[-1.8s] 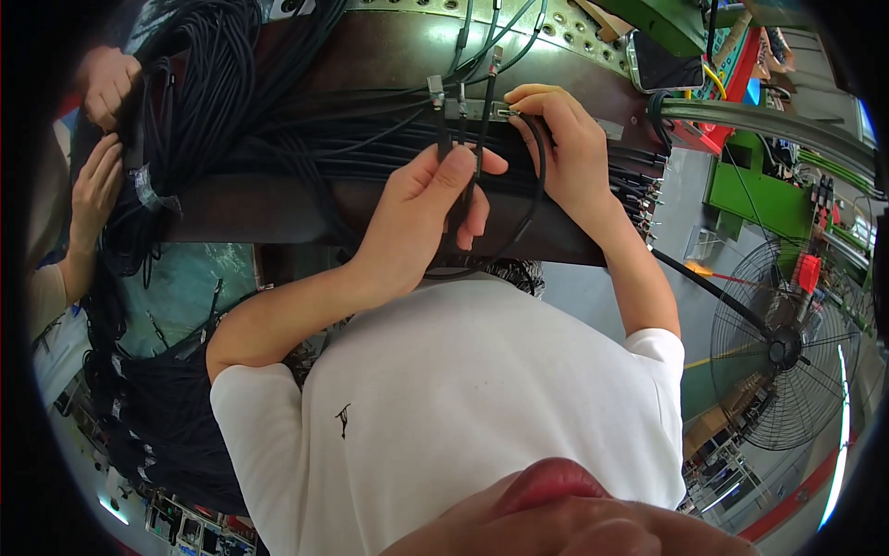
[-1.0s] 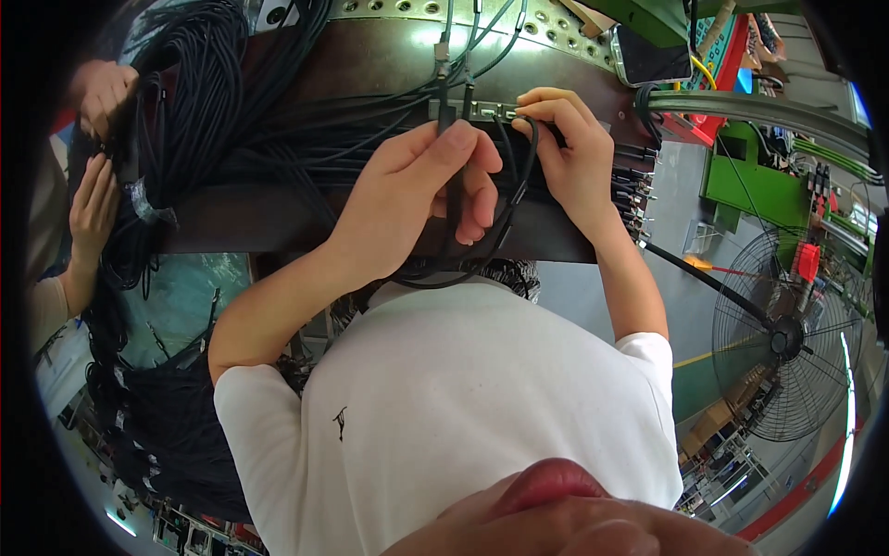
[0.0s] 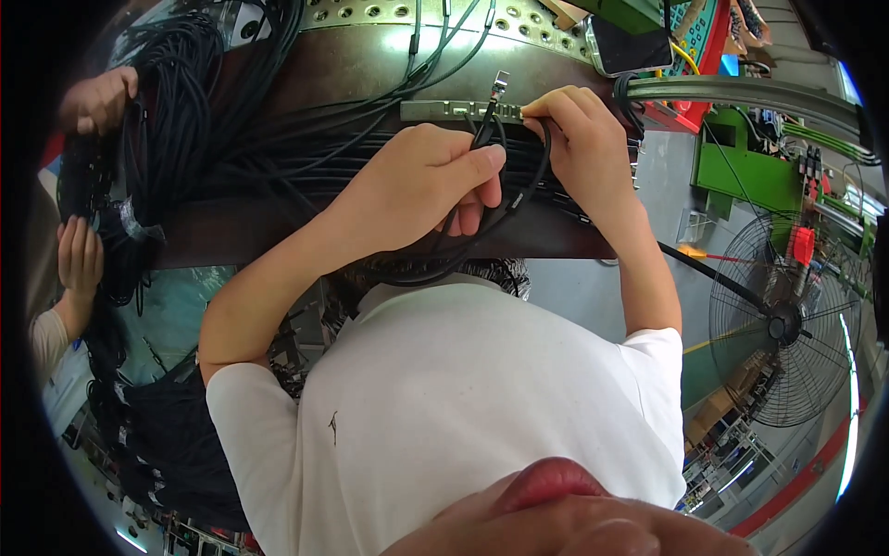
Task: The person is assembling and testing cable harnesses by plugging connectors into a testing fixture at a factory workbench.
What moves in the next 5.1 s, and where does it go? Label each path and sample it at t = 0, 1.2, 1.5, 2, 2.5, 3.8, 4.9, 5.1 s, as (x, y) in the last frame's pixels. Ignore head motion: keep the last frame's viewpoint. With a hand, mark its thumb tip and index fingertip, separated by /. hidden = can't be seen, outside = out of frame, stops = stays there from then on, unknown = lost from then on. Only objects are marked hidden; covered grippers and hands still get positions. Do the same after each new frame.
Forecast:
black branched cable harness: (497, 220) (501, 190) (508, 183) (476, 218) (476, 218) (476, 218) (476, 218) (439, 21)
black branched cable harness: (417, 81) (417, 81) (417, 81) (471, 25) (481, 17) hidden hidden hidden
slotted metal fixture bar: (483, 110) (500, 112) (499, 109) (512, 119) (512, 119) (487, 117) outside outside
left hand: (503, 149)/(482, 202) (454, 117)/(463, 109) (454, 93)/(471, 79) outside/(523, 8) outside/(538, 9) unknown
right hand: (539, 118)/(536, 113) (543, 126)/(550, 112) (528, 121)/(532, 110) outside outside (516, 128)/(508, 101) outside outside

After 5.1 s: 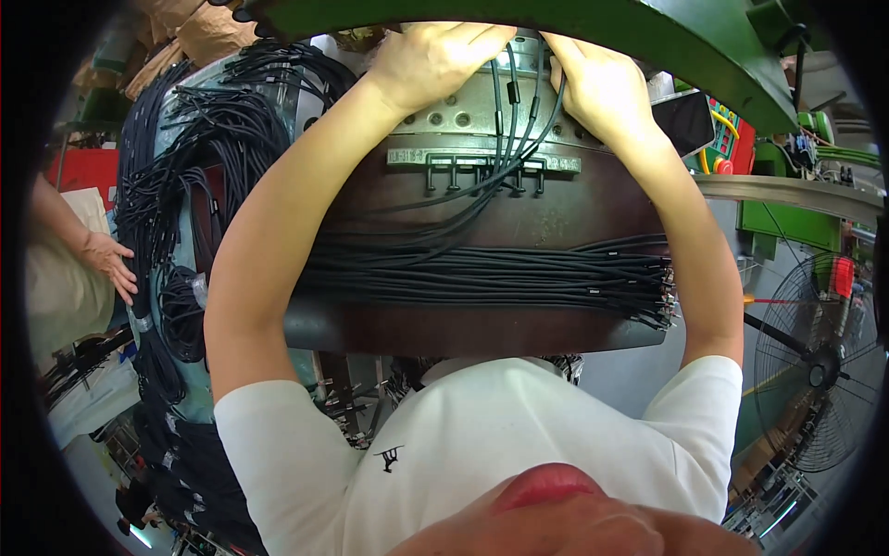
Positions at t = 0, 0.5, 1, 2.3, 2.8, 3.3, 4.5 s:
slotted metal fixture bar: (513, 34) (517, 40) (520, 45) (514, 53) hidden hidden hidden
left hand: (501, 46)/(508, 30) (483, 40)/(476, 35) (484, 36)/(467, 18) (478, 67)/(454, 19) (387, 300)/(381, 274) (391, 271)/(373, 244) (439, 353)/(432, 345)
right hand: (561, 60)/(544, 27) (556, 60)/(562, 29) (547, 58)/(570, 37) (572, 76)/(575, 46) (640, 269)/(659, 247) (584, 282)/(586, 259) (519, 303)/(511, 298)

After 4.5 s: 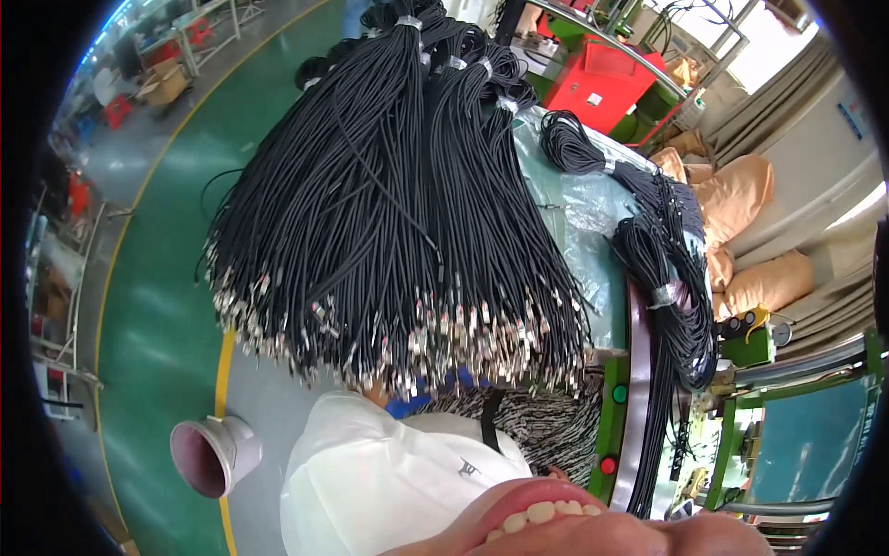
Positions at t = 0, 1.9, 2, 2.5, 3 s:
rounded black case: hidden hidden hidden (567, 436) (658, 510)
left hand: (461, 404)/(463, 397) (528, 463)/(531, 458) (559, 448)/(560, 443) (578, 426)/(580, 419) (642, 515)/(665, 484)

